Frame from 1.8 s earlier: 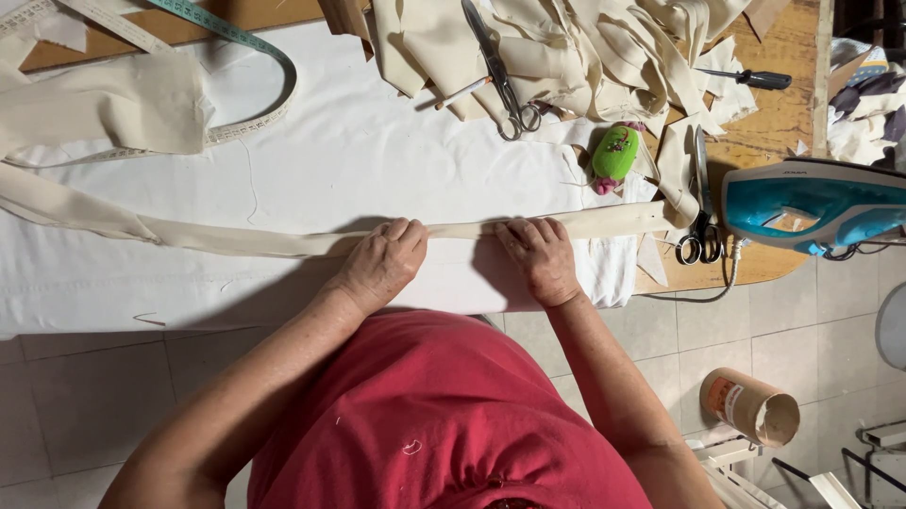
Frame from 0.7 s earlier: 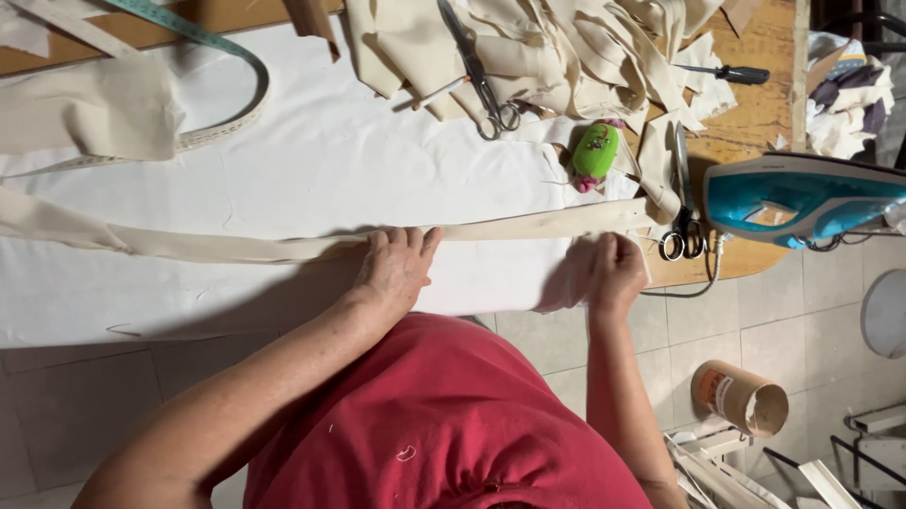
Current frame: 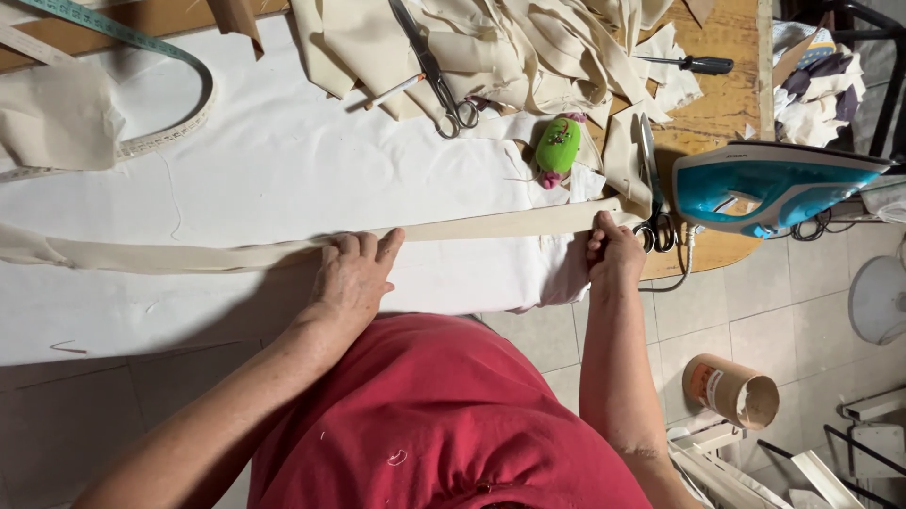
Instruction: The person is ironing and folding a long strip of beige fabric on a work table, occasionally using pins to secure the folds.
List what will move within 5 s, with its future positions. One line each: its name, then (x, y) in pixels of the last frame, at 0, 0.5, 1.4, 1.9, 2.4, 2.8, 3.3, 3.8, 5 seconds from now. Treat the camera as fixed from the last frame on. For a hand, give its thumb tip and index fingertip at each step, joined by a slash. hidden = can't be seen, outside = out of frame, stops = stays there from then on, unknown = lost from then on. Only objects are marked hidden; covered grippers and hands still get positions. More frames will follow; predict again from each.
teal and white steam iron: (767, 188) (767, 188) (767, 188) (767, 188) (767, 188) (767, 188) (767, 188) (767, 188) (496, 273)
long beige fabric strip: (290, 253) (295, 253) (303, 256) (301, 257) (309, 258) (308, 256) (307, 258) (299, 257) (279, 260)
left hand: (391, 286)/(400, 230) (390, 286)/(404, 234) (387, 284)/(400, 231) (385, 284)/(408, 226) (372, 261)/(425, 230) (369, 260)/(420, 228) (368, 258)/(418, 230) (370, 261)/(420, 227) (380, 256)/(421, 228)
right hand: (603, 210)/(610, 230) (589, 226)/(625, 219) (478, 253)/(472, 239) (457, 238)/(452, 231) (456, 233)/(453, 227) (458, 238)/(456, 235) (480, 255)/(469, 239) (705, 243)/(763, 242) (489, 288)/(507, 251)

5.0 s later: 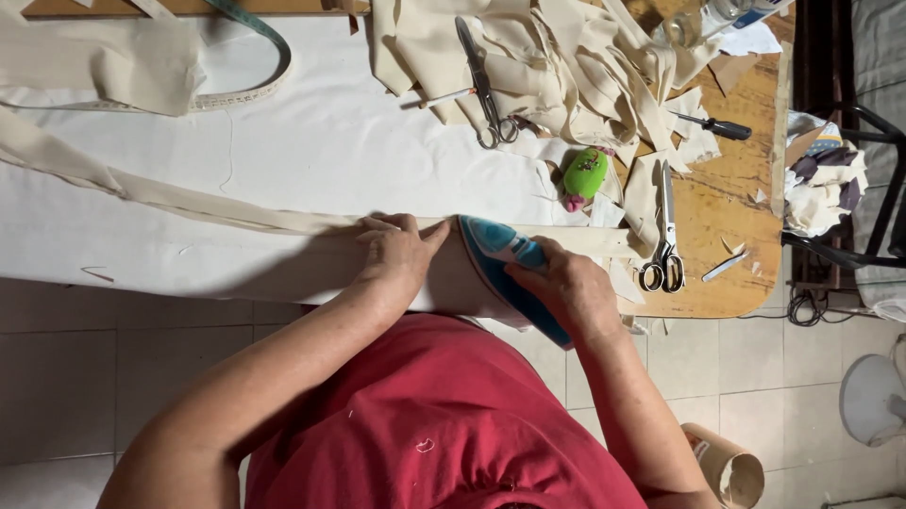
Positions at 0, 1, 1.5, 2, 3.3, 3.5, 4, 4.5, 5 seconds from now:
teal and white steam iron: (515, 271) (454, 248) (432, 240) (439, 243) (414, 240) (417, 245) (406, 235) (545, 187) (537, 160)
long beige fabric strip: (314, 223) (271, 224) (247, 215) (264, 221) (258, 207) (254, 209) (254, 211) (252, 201) (252, 201)
left hand: (405, 242)/(448, 224) (356, 241)/(372, 217) (342, 220)/(336, 225) (357, 262)/(361, 245) (341, 236)/(335, 242) (336, 239)/(332, 245) (332, 243)/(329, 247) (293, 252)/(300, 265) (295, 254)/(289, 261)
right hand: (511, 277)/(531, 248) (455, 262)/(469, 224) (433, 258)/(447, 215) (441, 254)/(454, 215) (412, 249)/(434, 214) (414, 252)/(438, 219) (402, 239)/(432, 212) (558, 222)/(570, 170) (529, 199)/(564, 168)

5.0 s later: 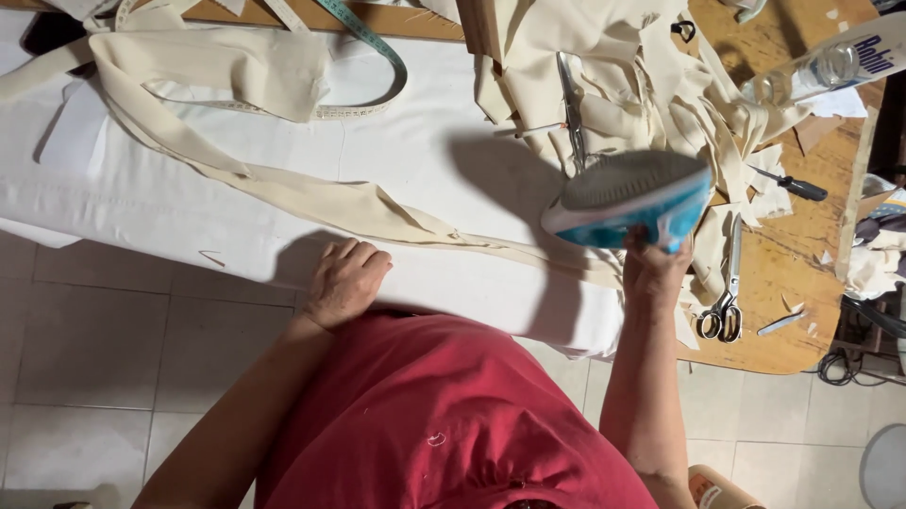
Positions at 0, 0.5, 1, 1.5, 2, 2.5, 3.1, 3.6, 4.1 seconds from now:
left hand: (388, 260)/(382, 266) (336, 203)/(330, 182) (329, 190)/(327, 180) (357, 168)/(353, 166) (365, 192)/(350, 188) (361, 204)/(362, 196) (351, 230)/(336, 218) (357, 224)/(346, 213) (358, 224)/(346, 209)
right hand: (616, 237)/(656, 213) (567, 271)/(584, 269) (448, 238)/(462, 218) (446, 219)/(455, 215) (444, 224)/(454, 217) (442, 225)/(448, 217) (433, 237)/(430, 219) (436, 236)/(436, 225) (438, 235)/(440, 228)

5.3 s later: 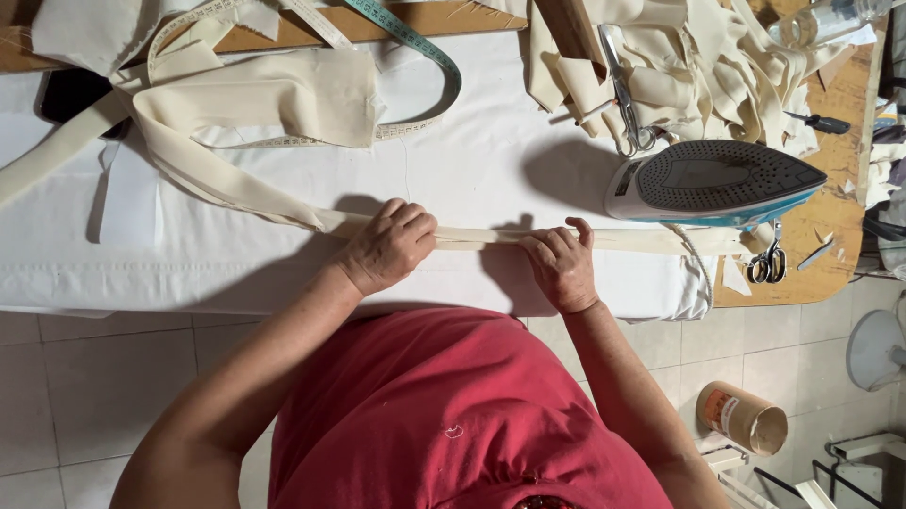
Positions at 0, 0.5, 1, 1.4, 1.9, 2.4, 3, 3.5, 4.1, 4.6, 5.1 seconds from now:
long beige fabric strip: (444, 238) (448, 224) (444, 222) (444, 222) (444, 223) (444, 220) (443, 216) (447, 218) (430, 213) (438, 212) (453, 216)
left hand: (433, 229)/(425, 240) (433, 237)/(430, 231) (442, 253)/(435, 256) (432, 242)/(425, 247) (437, 243)/(423, 244) (440, 253)/(421, 232) (432, 231)/(421, 229) (433, 223)/(429, 219) (479, 248)/(477, 253) (499, 276)/(520, 239) (525, 284)/(531, 243)
right hand: (522, 243)/(522, 244) (527, 237)/(527, 236) (516, 251)/(510, 247) (526, 249)/(518, 240) (526, 249)/(520, 238) (520, 238)/(524, 232) (535, 235)/(527, 226) (540, 239)/(528, 227) (605, 261)/(606, 252) (583, 267)/(576, 248) (580, 250)/(581, 242)

